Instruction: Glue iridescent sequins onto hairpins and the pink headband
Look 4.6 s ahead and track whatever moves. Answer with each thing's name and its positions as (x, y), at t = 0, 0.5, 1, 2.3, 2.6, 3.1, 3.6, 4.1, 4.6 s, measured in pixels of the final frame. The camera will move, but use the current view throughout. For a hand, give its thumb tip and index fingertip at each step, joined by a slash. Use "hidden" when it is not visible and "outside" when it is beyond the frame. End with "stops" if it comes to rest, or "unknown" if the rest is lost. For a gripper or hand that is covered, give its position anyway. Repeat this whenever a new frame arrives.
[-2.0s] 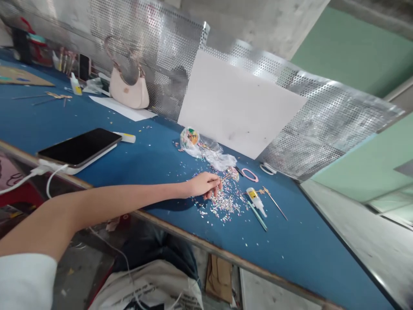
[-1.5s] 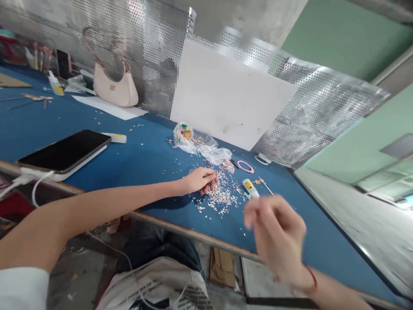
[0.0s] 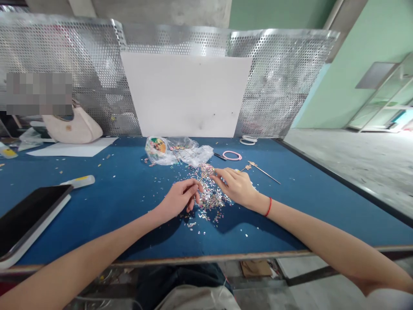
right hand: (212, 177)/(213, 174) (212, 176)/(214, 180) (210, 177)/(212, 180) (215, 171)/(212, 181) (211, 178)/(212, 182) (212, 178)/(211, 182) (213, 177)/(212, 184) (211, 177)/(212, 181) (211, 177)/(214, 180)

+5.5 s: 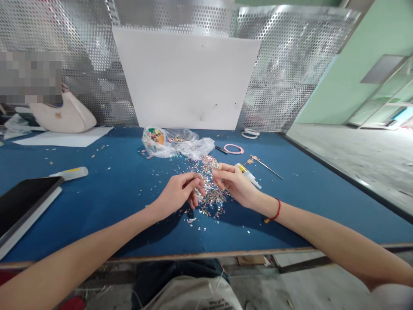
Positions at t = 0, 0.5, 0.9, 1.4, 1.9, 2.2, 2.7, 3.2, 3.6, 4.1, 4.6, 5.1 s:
left hand: (203, 179)/(203, 187) (203, 177)/(202, 185) (206, 179)/(206, 187) (204, 178)/(204, 185) (206, 180)/(206, 187) (210, 183)/(208, 191) stops
right hand: (212, 173)/(220, 179) (212, 172)/(214, 175) (213, 170)/(215, 176) (213, 169)/(212, 174) (210, 174)/(215, 166) (211, 173)/(215, 168) (212, 172)/(215, 174) (212, 171)/(212, 171) (212, 171)/(211, 169) (212, 170)/(215, 175) (214, 167)/(216, 176) (214, 169)/(218, 177)

